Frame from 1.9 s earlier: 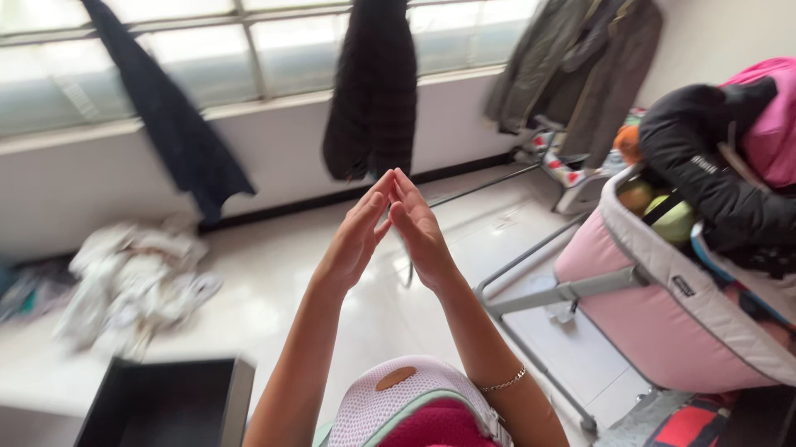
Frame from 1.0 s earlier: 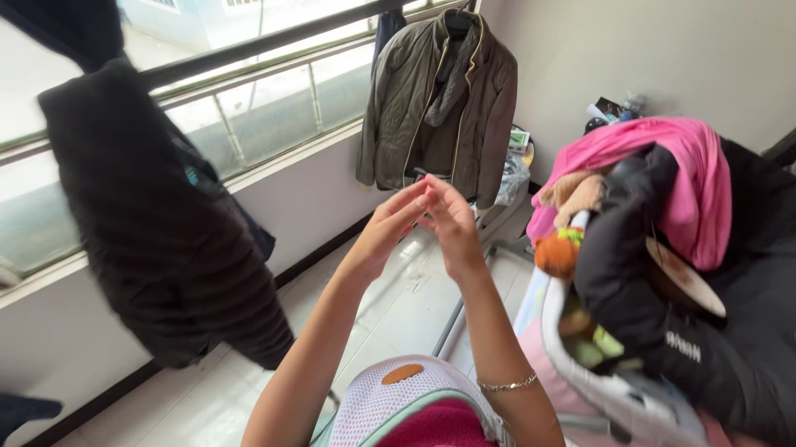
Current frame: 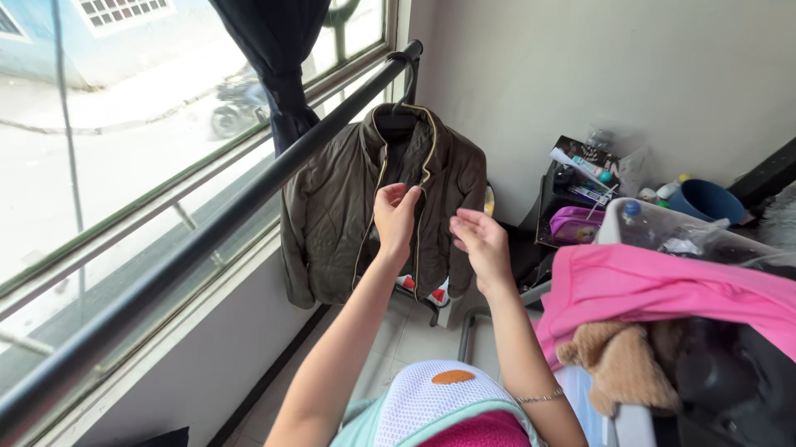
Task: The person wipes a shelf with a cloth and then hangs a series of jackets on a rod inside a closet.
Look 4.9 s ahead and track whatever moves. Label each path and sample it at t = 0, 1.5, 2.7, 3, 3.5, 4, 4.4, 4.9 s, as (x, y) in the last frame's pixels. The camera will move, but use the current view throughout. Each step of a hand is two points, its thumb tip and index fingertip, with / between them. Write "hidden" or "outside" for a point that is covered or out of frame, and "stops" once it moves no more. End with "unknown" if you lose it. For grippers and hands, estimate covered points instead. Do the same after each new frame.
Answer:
olive green jacket on black hanger: (379, 205) (383, 205) (426, 204) (437, 233) (433, 321) outside outside outside
left hand: (414, 188)/(403, 185) (401, 175)/(396, 174) (414, 144)/(395, 115) (420, 183)/(413, 171) (428, 272)/(427, 261) (431, 435)/(436, 417) outside outside
right hand: (457, 218)/(459, 209) (398, 156)/(393, 154) (458, 80)/(446, 92) (483, 110)/(467, 132) (492, 214)/(507, 247) (494, 398)/(519, 424) outside outside

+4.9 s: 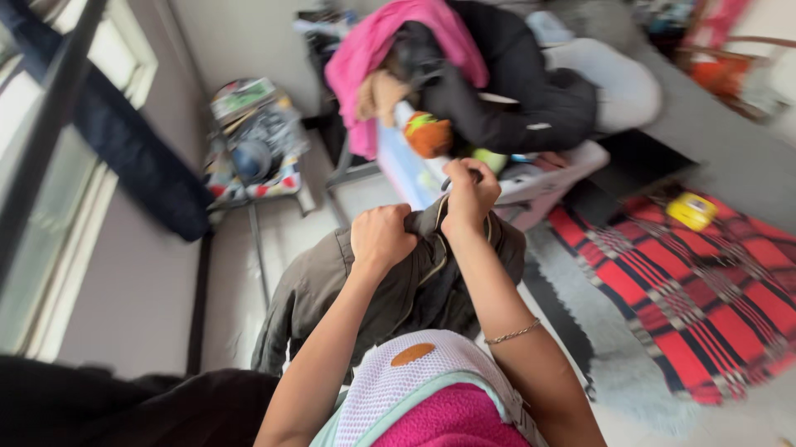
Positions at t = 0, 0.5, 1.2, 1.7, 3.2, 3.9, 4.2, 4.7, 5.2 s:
olive green jacket on black hanger: (404, 286) (604, 351) outside outside outside outside outside outside outside
left hand: (403, 233)/(405, 223) (630, 306)/(632, 294) outside outside outside outside outside outside outside
right hand: (452, 164)/(457, 167) (709, 274)/(721, 280) outside outside outside outside outside outside outside

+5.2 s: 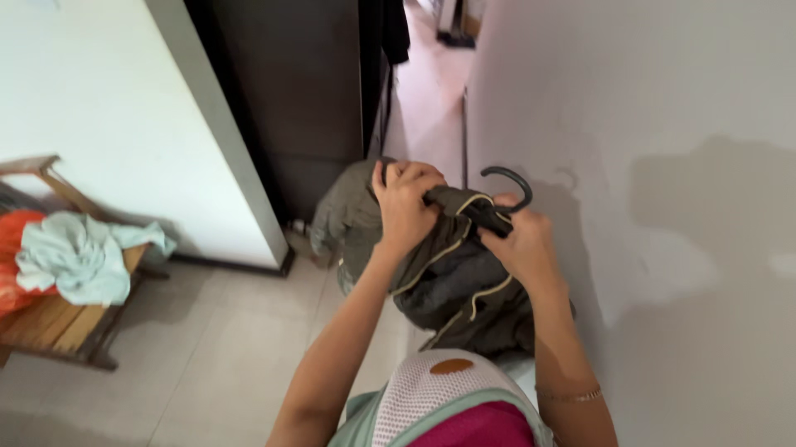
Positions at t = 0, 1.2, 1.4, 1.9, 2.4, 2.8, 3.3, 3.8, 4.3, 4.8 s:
olive green jacket on black hanger: (442, 271) outside outside outside outside outside outside outside outside outside
left hand: (433, 197)/(442, 185) outside outside outside outside outside outside outside outside outside
right hand: (482, 225)/(493, 200) outside outside outside outside outside outside outside outside outside

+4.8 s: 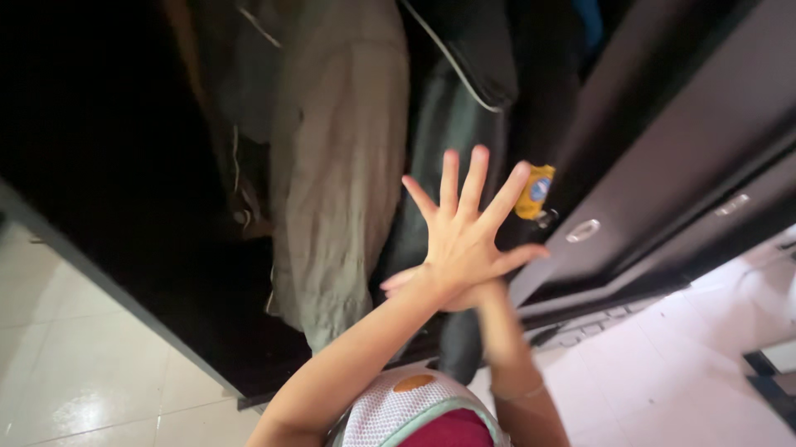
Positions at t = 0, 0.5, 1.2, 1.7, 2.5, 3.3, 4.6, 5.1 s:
olive green jacket on black hanger: (333, 149) (333, 149) (333, 149) (333, 149) (337, 209) (355, 258) (351, 210) (323, 213)
dark brown sliding closet door: (616, 130) (616, 130) (595, 130) (551, 137) (469, 198) (472, 246) (483, 217) (431, 214)
left hand: (549, 249)/(521, 169) (487, 248)/(496, 222) (451, 233)/(471, 205) (460, 223)/(476, 207) (410, 260)/(429, 238) (408, 324)/(420, 309) (390, 247)/(326, 224) (361, 256)/(290, 231)
right hand: (417, 280)/(420, 242) (512, 212)/(547, 200) (503, 200)/(571, 179) (467, 214)/(524, 185) (404, 260)/(439, 236) (399, 307)/(413, 279) (457, 259)/(453, 245) (403, 270)/(396, 258)

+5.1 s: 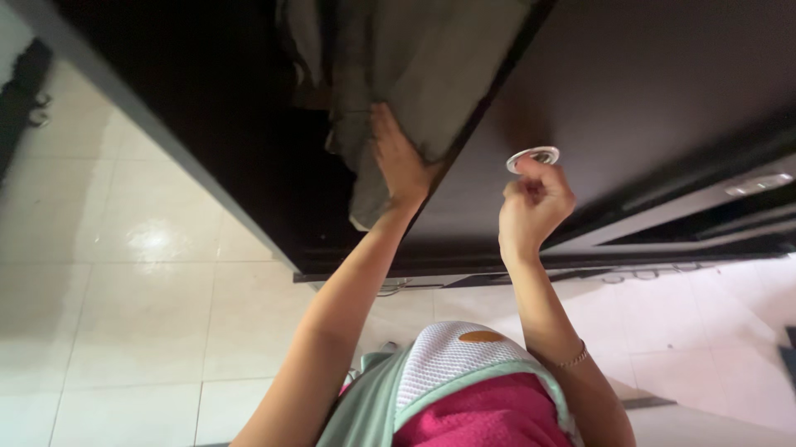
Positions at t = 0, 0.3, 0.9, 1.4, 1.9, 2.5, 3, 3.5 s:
olive green jacket on black hanger: (410, 87) (372, 78) (330, 77) hidden hidden hidden hidden hidden
dark brown sliding closet door: (597, 118) (552, 119) (518, 118) (487, 126) (426, 138) (391, 131) (391, 131) hidden
left hand: (457, 151)/(380, 106) (370, 153)/(375, 141) (337, 195)/(332, 204) (312, 225)/(311, 222) (304, 221)/(254, 229) (282, 214)/(257, 217) outside outside
right hand: (518, 183)/(517, 166) (449, 173)/(454, 159) (409, 180)/(408, 158) (382, 187)/(378, 154) (338, 197)/(326, 146) (280, 209)/(269, 201) outside outside

